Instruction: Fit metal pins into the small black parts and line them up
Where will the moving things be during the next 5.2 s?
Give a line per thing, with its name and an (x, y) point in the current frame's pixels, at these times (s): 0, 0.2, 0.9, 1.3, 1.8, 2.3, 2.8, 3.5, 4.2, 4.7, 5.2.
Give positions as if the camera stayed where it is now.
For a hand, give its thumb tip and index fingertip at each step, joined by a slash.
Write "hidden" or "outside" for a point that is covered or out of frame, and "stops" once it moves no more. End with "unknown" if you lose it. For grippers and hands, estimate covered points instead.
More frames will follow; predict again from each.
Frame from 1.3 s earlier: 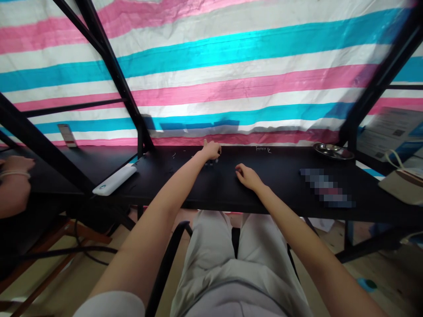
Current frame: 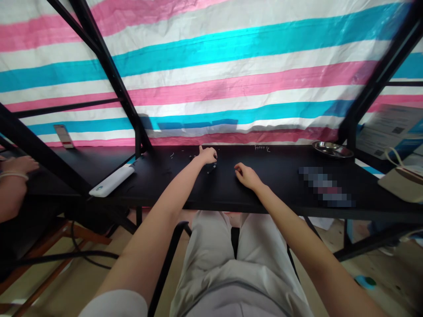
left hand: (216, 161)/(216, 160) (218, 162)/(219, 154) (224, 168)/(225, 165) (229, 178)/(228, 169) (229, 179)/(227, 170) (229, 177)/(226, 169) (216, 173)/(214, 173) (226, 173)/(226, 171) (224, 169)/(224, 168) (225, 170)/(225, 169) (226, 173)/(226, 170)

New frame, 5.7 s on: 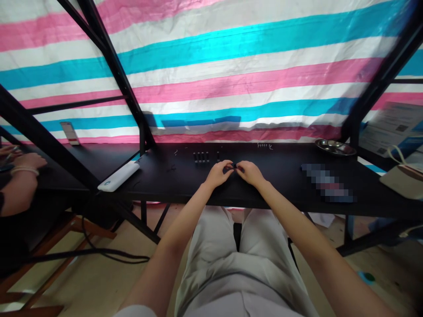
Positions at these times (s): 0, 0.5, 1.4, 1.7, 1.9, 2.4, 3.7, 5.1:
small black part with clear tip: (233, 166) (260, 154) stops
small black part with clear tip: (218, 156) (218, 156) (218, 156) (218, 156) (218, 156) (219, 155) (240, 164) (264, 158)
left hand: (232, 171)/(233, 164) (228, 169)/(231, 165) (228, 171)/(231, 167) (228, 171)/(231, 167) (225, 168)/(227, 163) (222, 158)/(219, 151) (235, 165)/(237, 161) (234, 168)/(238, 163)
right hand: (236, 169)/(236, 169) (259, 155)/(260, 156) (263, 159)/(262, 159) (263, 161)/(265, 160) (256, 165)/(256, 166) (246, 168)/(246, 169) (243, 167)/(243, 166) (262, 160)/(262, 161)

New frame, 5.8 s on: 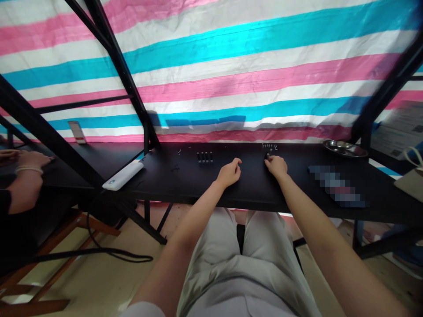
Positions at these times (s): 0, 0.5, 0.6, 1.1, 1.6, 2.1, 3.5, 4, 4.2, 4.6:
small black part with clear tip: (211, 157) (211, 157) (211, 157) (211, 157) (211, 157) (211, 157) (212, 157) (242, 166) stops
left hand: (238, 169)/(242, 164) (238, 169)/(241, 163) (238, 169)/(241, 163) (237, 169)/(241, 163) (237, 169)/(240, 164) (236, 168)/(239, 163) (223, 161)/(225, 161) (237, 165)/(241, 162) (238, 166)/(242, 163) (237, 163)/(240, 160)
right hand: (265, 160)/(267, 162) (265, 161)/(266, 161) (265, 161)/(267, 162) (273, 161)/(273, 158) (267, 161)/(269, 162) (268, 164)/(269, 165) (246, 169)/(248, 172) (244, 170)/(243, 163) (244, 169)/(243, 169) (246, 166)/(245, 166)

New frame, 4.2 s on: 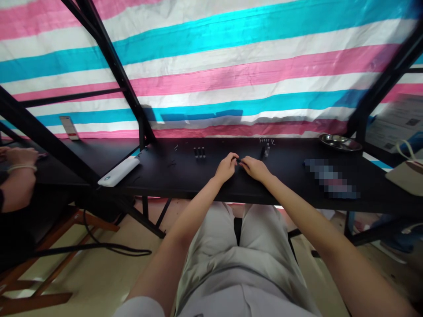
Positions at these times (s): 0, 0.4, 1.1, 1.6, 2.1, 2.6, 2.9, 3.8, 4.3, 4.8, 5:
small black part with clear tip: (239, 160) (239, 158) (239, 157) (240, 163) (240, 164) (241, 162) (258, 156) (264, 154) (266, 155) (266, 156) (267, 152)
left hand: (235, 161)/(239, 158) (234, 158)/(237, 155) (231, 156)/(232, 154) (238, 163)/(238, 161) (239, 164)/(241, 163) (242, 166)/(241, 161) (239, 165)/(239, 161) stops
right hand: (241, 164)/(240, 164) (243, 161)/(241, 161) (244, 161)/(245, 161) (242, 165)/(242, 166) (241, 166)/(242, 167) (243, 166)/(242, 166) (255, 158)/(256, 160) (263, 158)/(264, 159) (266, 158)/(267, 159) (267, 161)/(269, 157) (270, 157)/(272, 155)

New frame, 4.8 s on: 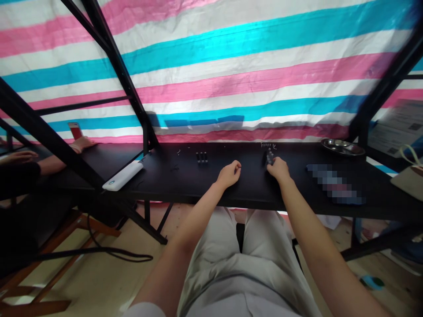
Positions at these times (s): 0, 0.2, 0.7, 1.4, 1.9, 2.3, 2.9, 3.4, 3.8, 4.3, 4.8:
small black part with clear tip: (206, 158) (206, 158) (206, 158) (206, 156) (233, 166) (238, 171) (241, 164) (240, 166) (242, 163) (240, 169) (264, 163)
left hand: (239, 170)/(242, 168) (239, 170)/(242, 167) (229, 164)/(221, 147) (212, 161)/(215, 157) (232, 167)/(235, 165) (233, 169)/(235, 165) (233, 163)/(234, 164) (234, 165)/(235, 164) (232, 164)/(233, 161) (239, 174)/(240, 168) (235, 172)/(237, 168)
right hand: (269, 165)/(272, 161) (273, 162)/(274, 160) (274, 160)/(270, 160) (275, 158)/(271, 159) (251, 167)/(249, 168) (241, 173)/(240, 170) (245, 166)/(245, 165) (243, 170)/(242, 166) (246, 168)/(246, 167) (243, 172)/(241, 172) (260, 165)/(262, 167)

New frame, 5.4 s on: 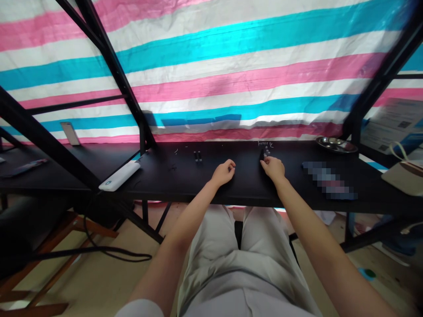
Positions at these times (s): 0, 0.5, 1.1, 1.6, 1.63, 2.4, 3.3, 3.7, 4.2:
small black part with clear tip: (200, 156) (200, 156) (200, 156) (200, 156) (200, 156) (199, 154) (233, 162) (237, 164) (238, 165)
left hand: (233, 170)/(235, 167) (233, 170)/(235, 167) (233, 170)/(235, 167) (232, 170)/(234, 168) (232, 170)/(234, 168) (205, 162)/(199, 150) (226, 160)/(229, 159) (235, 164)/(235, 162) (236, 164)/(234, 163)
right hand: (262, 162)/(262, 163) (265, 164)/(266, 164) (265, 165)/(267, 165) (267, 166)/(269, 163) (267, 166)/(270, 163) (259, 163)/(255, 166) (250, 166)/(245, 167) (242, 167)/(240, 164) (243, 167)/(241, 165)

